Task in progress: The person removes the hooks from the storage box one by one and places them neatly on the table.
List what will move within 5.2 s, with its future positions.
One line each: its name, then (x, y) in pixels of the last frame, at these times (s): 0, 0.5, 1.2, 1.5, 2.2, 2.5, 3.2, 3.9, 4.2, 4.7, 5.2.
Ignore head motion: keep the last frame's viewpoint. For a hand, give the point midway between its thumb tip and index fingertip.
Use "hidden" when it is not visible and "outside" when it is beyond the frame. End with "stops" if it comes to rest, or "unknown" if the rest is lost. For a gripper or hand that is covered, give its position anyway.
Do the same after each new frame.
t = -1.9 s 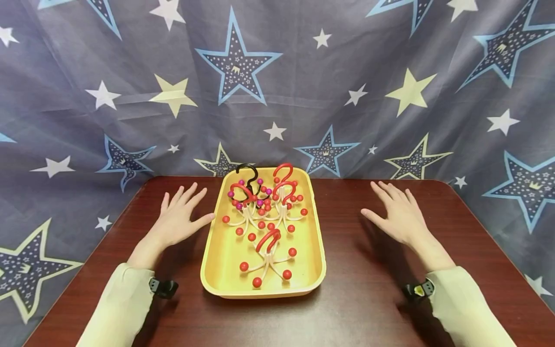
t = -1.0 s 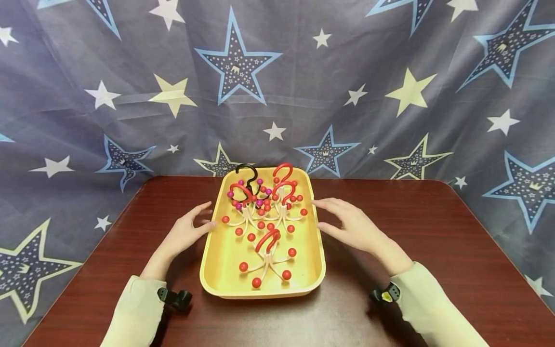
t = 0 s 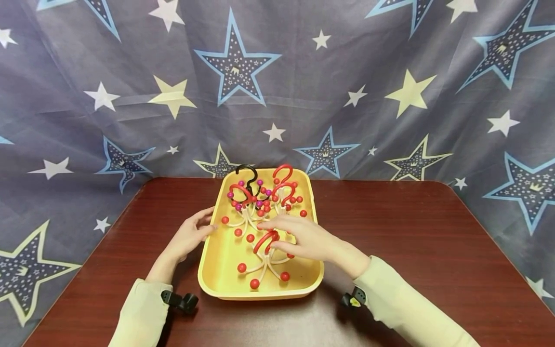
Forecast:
red and white multi-prong hook: (266, 257) (266, 257) (281, 244) (299, 226) (333, 196) (339, 194) stops
right hand: (259, 237) (259, 239) (274, 218) (292, 200) (327, 170) (334, 169) (337, 168) (336, 167) (321, 165) (284, 181) (278, 184)

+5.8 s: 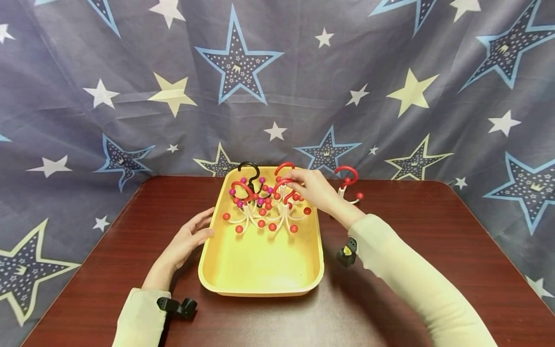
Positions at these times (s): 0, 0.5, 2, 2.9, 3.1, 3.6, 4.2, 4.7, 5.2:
red and white multi-prong hook: (284, 207) (294, 198) (374, 193) (377, 189) (376, 191) stops
right hand: (279, 183) (289, 170) (372, 166) (379, 165) (378, 167) (376, 169) (349, 156) (305, 161) (284, 164)

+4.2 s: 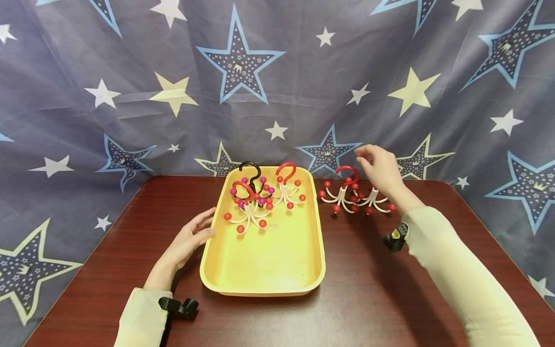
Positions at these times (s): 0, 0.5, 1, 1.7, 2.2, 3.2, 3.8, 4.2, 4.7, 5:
red and white multi-prong hook: (284, 188) (284, 188) (284, 188) (287, 188) (293, 182) (340, 193) (347, 210) (345, 214) stops
right hand: (351, 155) (306, 160) (286, 163) (284, 165) (293, 157) (343, 167) (346, 186) (345, 191) (342, 193) (330, 183)

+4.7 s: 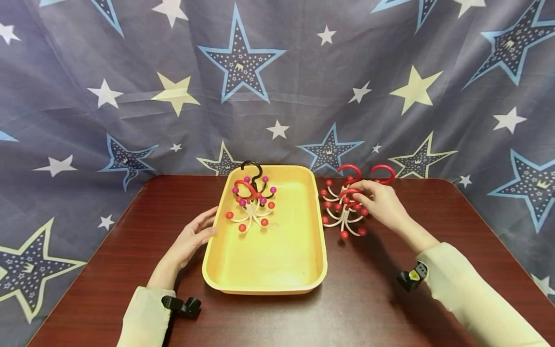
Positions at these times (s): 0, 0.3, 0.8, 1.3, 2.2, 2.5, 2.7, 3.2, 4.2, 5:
red and white multi-prong hook: (250, 206) (250, 206) (250, 206) (250, 206) (250, 206) (250, 206) (251, 206) (255, 200) (299, 175) (360, 174)
right hand: (344, 191) (331, 181) (294, 177) (266, 180) (241, 184) (241, 185) (241, 185) (247, 178) (297, 145) (363, 141)

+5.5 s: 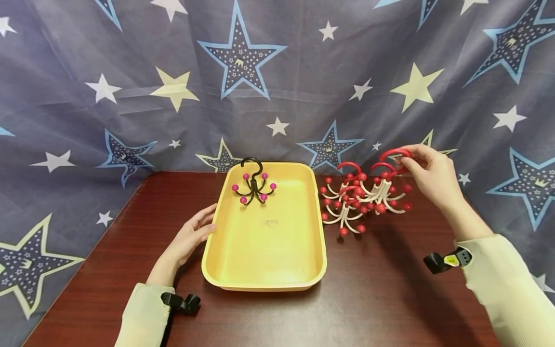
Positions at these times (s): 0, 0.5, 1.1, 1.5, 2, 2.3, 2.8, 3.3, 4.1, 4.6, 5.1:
red and white multi-prong hook: (386, 184) (388, 199) (386, 210) stops
black multi-prong hook with pink tips: (254, 184) (254, 184) (254, 184) (254, 184) (254, 184) (254, 184) (254, 184) (254, 184) (255, 186) (261, 189) (275, 191)
right hand: (390, 156) (391, 175) (388, 188) (382, 188) (349, 167) (315, 162) (275, 161) (255, 164) (253, 168) (259, 171) (277, 170)

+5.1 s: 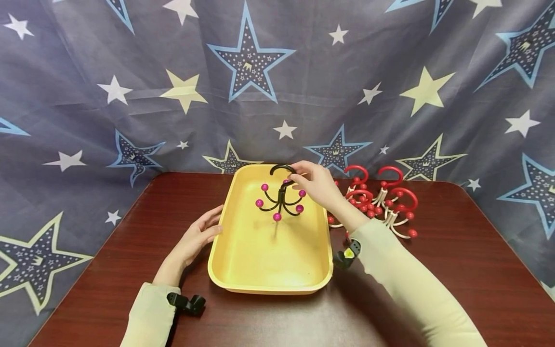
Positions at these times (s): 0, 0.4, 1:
black multi-prong hook with pink tips: (282, 194) (305, 201) (339, 220)
right hand: (284, 173) (311, 178) (349, 194)

